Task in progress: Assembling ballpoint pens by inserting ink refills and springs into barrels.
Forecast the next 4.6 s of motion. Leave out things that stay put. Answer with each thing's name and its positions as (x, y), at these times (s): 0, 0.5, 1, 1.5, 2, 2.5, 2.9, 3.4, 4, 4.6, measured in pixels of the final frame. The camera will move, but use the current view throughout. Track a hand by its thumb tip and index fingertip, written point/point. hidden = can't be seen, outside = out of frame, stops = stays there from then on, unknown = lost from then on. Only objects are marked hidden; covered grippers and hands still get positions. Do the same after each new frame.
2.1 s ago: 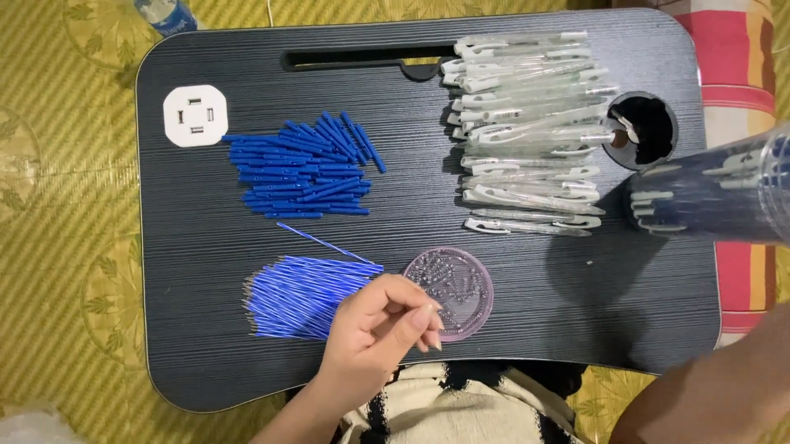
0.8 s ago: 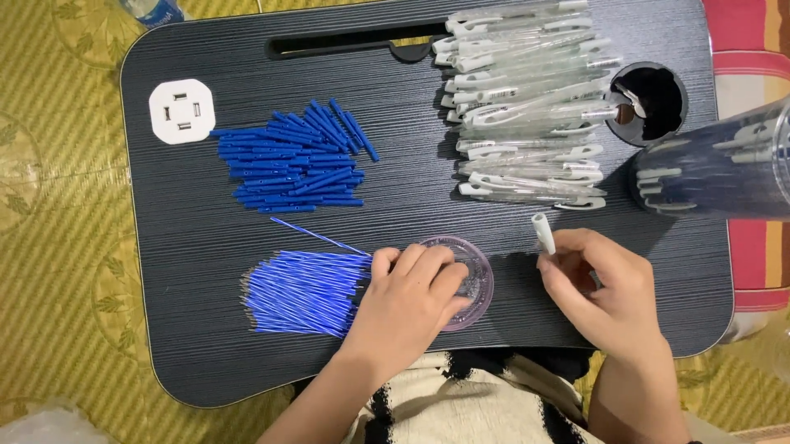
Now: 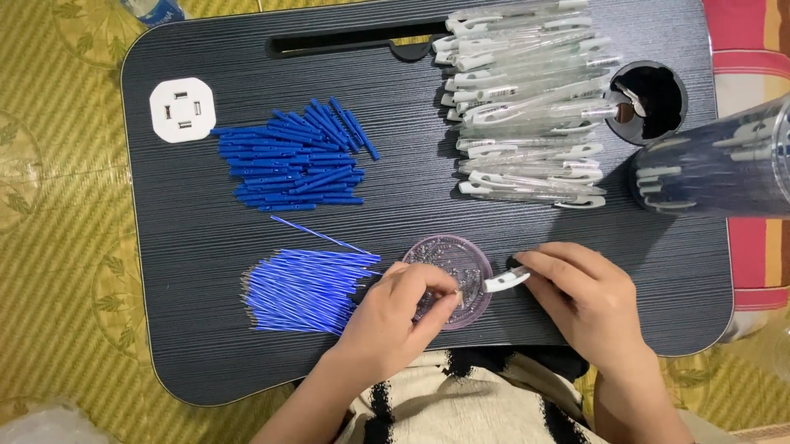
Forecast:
clear pen barrel with white clip: (528, 273) (525, 275) (508, 299) (549, 289) (546, 285) (519, 266) (499, 282) (581, 271) (564, 277) (493, 302)
thin blue ink refill: (321, 236) (321, 236) (321, 236) (321, 236) (334, 235) (410, 276) (440, 304) hidden hidden hidden
dark blue pen plunger: hidden hidden hidden hidden hidden hidden hidden hidden (358, 216) (408, 280)
left hand: (452, 308)/(449, 290) (454, 314)/(459, 300) (465, 327)/(453, 315) (290, 232)/(297, 213) (305, 258)/(318, 231) (360, 291)/(377, 266) (428, 342)/(441, 314) (312, 208)/(312, 190) (337, 235)/(341, 209) (435, 301)/(424, 281)
right hand: (530, 280)/(523, 257) (521, 277)/(514, 264) (498, 299)/(490, 282) (528, 293)/(532, 273) (526, 284)/(526, 267) (515, 261)/(510, 245) (494, 277)/(490, 259) (556, 266)/(563, 247) (542, 273)/(547, 256) (481, 302)/(476, 280)

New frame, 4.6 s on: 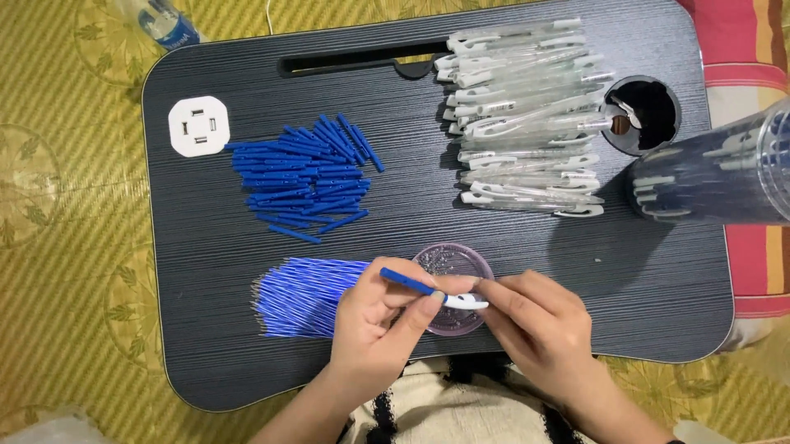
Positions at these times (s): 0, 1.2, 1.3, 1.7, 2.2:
clear pen barrel with white clip: (491, 303) (511, 329) (509, 328) (507, 322) (498, 334)
dark blue pen plunger: (411, 284) (453, 321) (450, 319) hidden hidden
left hand: (437, 304)/(426, 285) (435, 321)/(436, 305) (438, 322)/(441, 306) (457, 320)/(446, 322) (455, 332)/(461, 324)
right hand: (483, 307)/(477, 285) (496, 344)/(479, 327) (496, 342)/(478, 328) (490, 330)/(479, 310) (484, 346)/(472, 329)

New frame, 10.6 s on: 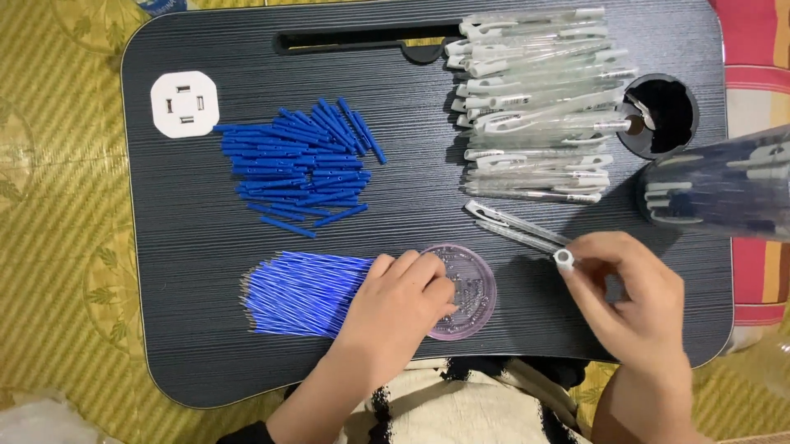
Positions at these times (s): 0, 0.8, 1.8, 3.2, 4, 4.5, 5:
clear pen barrel with white clip: (567, 261) (586, 282) (522, 297) (527, 297) (536, 292) (516, 307) (574, 296)
left hand: (451, 306)/(445, 299) (463, 317)/(462, 302) (454, 308)/(450, 299) (453, 305)/(443, 301) (455, 306)/(447, 301) (472, 322)/(466, 304) (372, 285)/(363, 265)
right hand: (567, 270)/(574, 255) (576, 278)/(572, 273) (518, 301)/(505, 279) (522, 301)/(510, 276) (530, 300)/(518, 274) (508, 312)/(495, 288) (555, 304)/(554, 281)

